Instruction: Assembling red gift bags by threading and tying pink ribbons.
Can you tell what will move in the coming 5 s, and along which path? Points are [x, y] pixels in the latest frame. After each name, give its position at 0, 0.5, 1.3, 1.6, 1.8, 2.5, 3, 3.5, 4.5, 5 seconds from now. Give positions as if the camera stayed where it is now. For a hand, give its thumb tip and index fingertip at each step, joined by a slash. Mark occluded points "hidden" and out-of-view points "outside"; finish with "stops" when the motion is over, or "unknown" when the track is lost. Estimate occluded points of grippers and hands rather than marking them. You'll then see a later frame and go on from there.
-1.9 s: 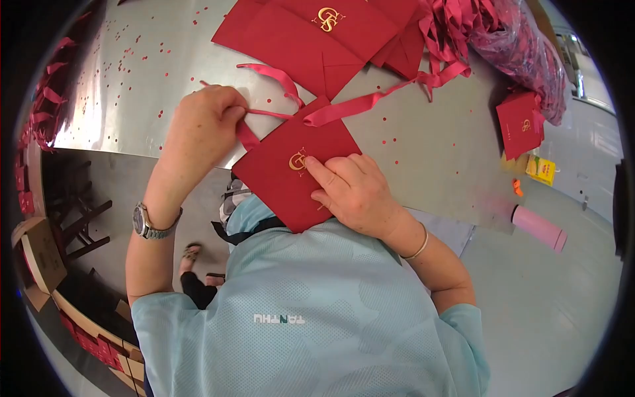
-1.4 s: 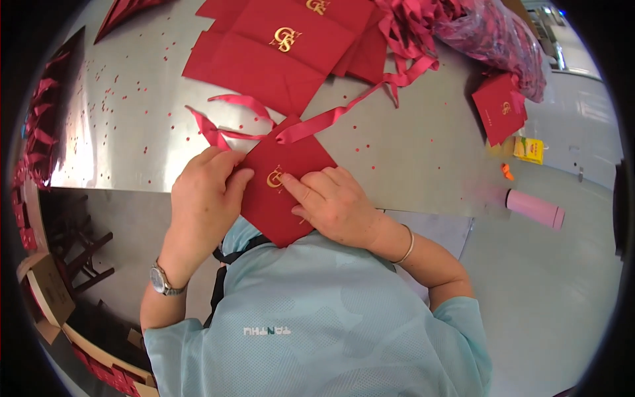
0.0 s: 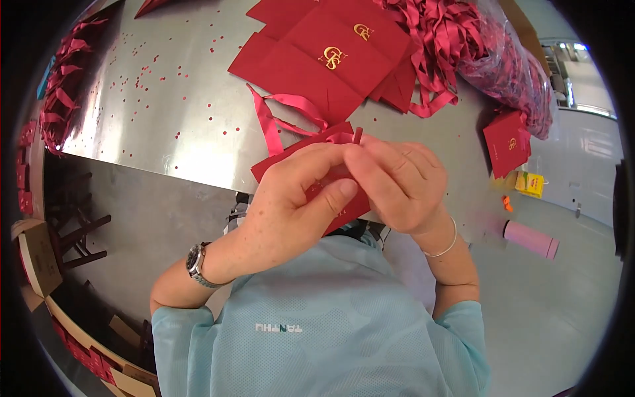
red gift bag with gold logo: [317, 181] [319, 192] [322, 182] [317, 186] [318, 187] [315, 195] [313, 195] stops
pink satin ribbon: [347, 139] [336, 143] [352, 162] [353, 163] [353, 161] [328, 177] [352, 157] [334, 185] [320, 187] [310, 183]
left hand: [350, 186]/[359, 158] [338, 151]/[351, 150] [277, 178]/[277, 163] [279, 182]/[283, 176] [282, 179]/[286, 174] [282, 177]/[289, 166] [284, 179]/[287, 175] [284, 180]/[285, 175] [279, 169]/[284, 166] [275, 183]/[283, 178]
right hand: [359, 166]/[350, 143] [339, 154]/[337, 137] [310, 200]/[311, 190] [306, 192]/[308, 187] [306, 190]/[311, 189] [310, 180]/[315, 182] [311, 191]/[316, 191] [305, 181]/[313, 185] [305, 178]/[316, 181] [290, 193]/[296, 169]

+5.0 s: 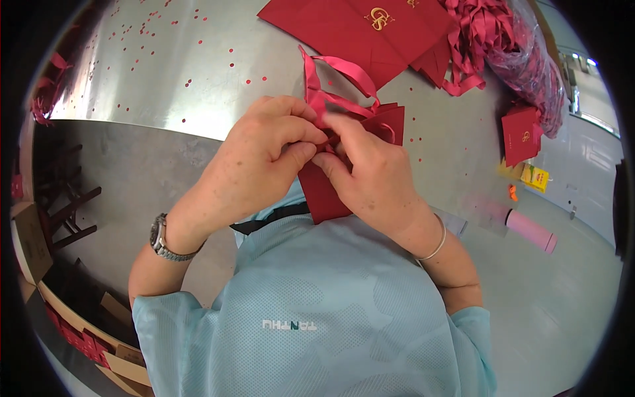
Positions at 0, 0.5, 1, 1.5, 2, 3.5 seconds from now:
red gift bag with gold logo: [345, 164] [354, 166] [358, 171] [367, 160] [382, 163] [362, 170]
pink satin ribbon: [342, 147] [344, 162] [335, 154] [367, 144] [386, 141] [357, 152]
left hand: [307, 142]/[316, 138] [316, 140]/[327, 134] [314, 121]/[322, 118] [298, 67]/[313, 48] [363, 126]/[370, 115] [338, 132]/[335, 125]
right hand: [320, 155]/[331, 129] [318, 173]/[343, 139] [325, 175]/[350, 155] [399, 164]/[411, 127] [395, 87]/[388, 77] [374, 133]/[375, 116]

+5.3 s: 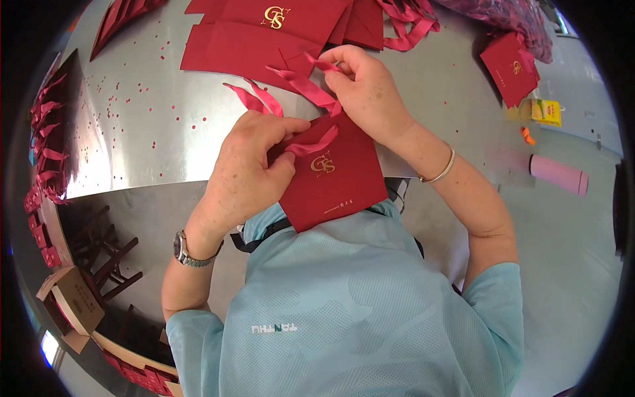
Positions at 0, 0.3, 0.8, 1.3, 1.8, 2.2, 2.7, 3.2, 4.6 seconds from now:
red gift bag with gold logo: [325, 171] [325, 171] [322, 169] [318, 174] [317, 170] [321, 171] [317, 172] [319, 189] [503, 76]
pink satin ribbon: [316, 145] [313, 139] [309, 143] [301, 143] [315, 139] [311, 141] [315, 153] [320, 179] [518, 70]
left hand: [284, 155]/[302, 129] [288, 153]/[297, 133] [287, 161]/[289, 143] [267, 153]/[288, 116] [285, 153]/[291, 126] [298, 155]/[289, 146] [292, 164]/[272, 136] [304, 100]/[330, 113] [234, 115]/[237, 102]
right hand: [325, 78]/[321, 67] [340, 65]/[338, 53] [332, 56]/[331, 47] [322, 130]/[312, 119] [324, 86]/[348, 97] [321, 82]/[335, 91] [345, 143]/[340, 116] [353, 167]/[350, 142] [471, 90]/[490, 80]

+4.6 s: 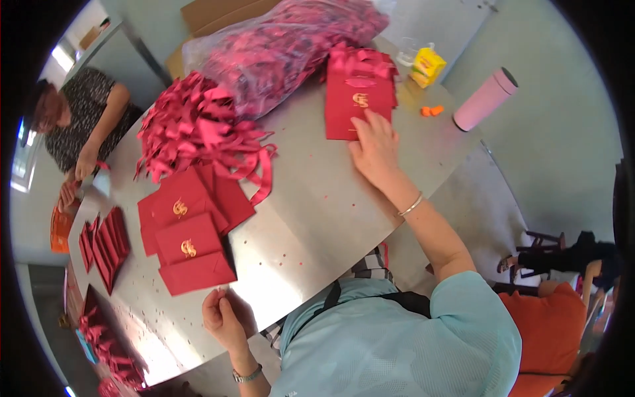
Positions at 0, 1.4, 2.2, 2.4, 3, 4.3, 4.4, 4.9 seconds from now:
red gift bag with gold logo: [192, 254] [253, 288] [262, 294] [262, 299] [262, 305] [265, 316] [266, 316] [270, 311]
pink satin ribbon: [265, 181] [265, 181] [253, 227] [262, 225] [257, 230] [255, 245] [258, 249] [264, 281]
left hand: [221, 300]/[217, 292] [236, 277]/[219, 263] [257, 285]/[250, 274] [257, 285]/[258, 275] [258, 289]/[260, 278] [256, 288]/[260, 287] [243, 284]/[245, 284] [241, 305]/[237, 300]
right hand: [354, 143]/[357, 119] [250, 252]/[234, 243] [278, 268]/[272, 266] [270, 274]/[268, 271] [267, 275]/[265, 271] [267, 295]/[258, 279] [270, 291]/[260, 275] [276, 288]/[265, 269]

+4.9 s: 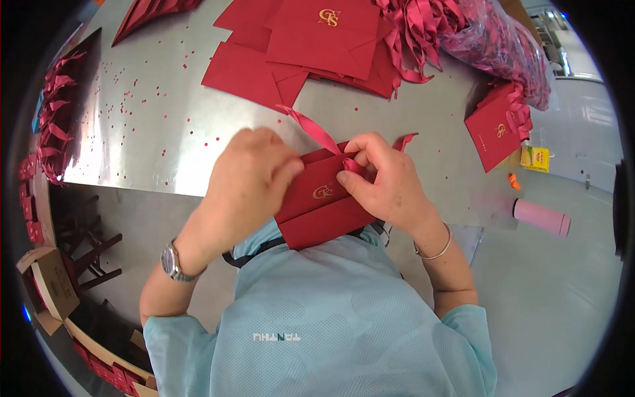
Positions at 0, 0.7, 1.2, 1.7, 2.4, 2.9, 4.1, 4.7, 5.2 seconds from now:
red gift bag with gold logo: [322, 197] [314, 193] [310, 192] [312, 192] [301, 198] [297, 197] [296, 201] [298, 200] [306, 187]
pink satin ribbon: [349, 162] [350, 165] [351, 164] [362, 156] [306, 220] [299, 225] [287, 221] [292, 222] [284, 200]
left hand: [287, 163]/[286, 154] [274, 178]/[268, 175] [268, 175]/[261, 171] [262, 182]/[261, 175] [259, 192]/[261, 187] [259, 191]/[262, 188] [256, 184]/[261, 180] [264, 178]/[270, 177] [258, 167]/[259, 166]
right hand: [341, 178]/[350, 150] [413, 189]/[415, 175] [419, 193]/[425, 190] [476, 182]/[486, 163] [294, 198]/[298, 193] [284, 191]/[290, 190] [270, 192]/[277, 173] [280, 196]/[285, 179] [323, 200]/[330, 176]

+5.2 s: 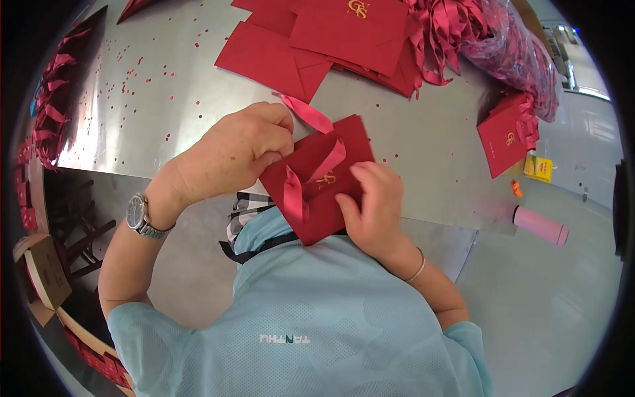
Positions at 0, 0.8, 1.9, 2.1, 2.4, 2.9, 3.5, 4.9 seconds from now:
red gift bag with gold logo: [322, 181] hidden [313, 181] [313, 181] [313, 182] [312, 179] [328, 150] [297, 169]
pink satin ribbon: [300, 194] [307, 156] [306, 152] [306, 151] [305, 152] [303, 150] [290, 44] [225, 143]
pink satin ribbon: hidden hidden hidden hidden hidden [440, 80] [438, 79] [399, 131]
left hand: [273, 156]/[276, 155] [200, 93]/[216, 74] [256, 147]/[264, 138] [247, 152]/[250, 145] [236, 147]/[235, 142] [277, 137]/[276, 128] [252, 138]/[264, 103] [391, 147]/[405, 142]

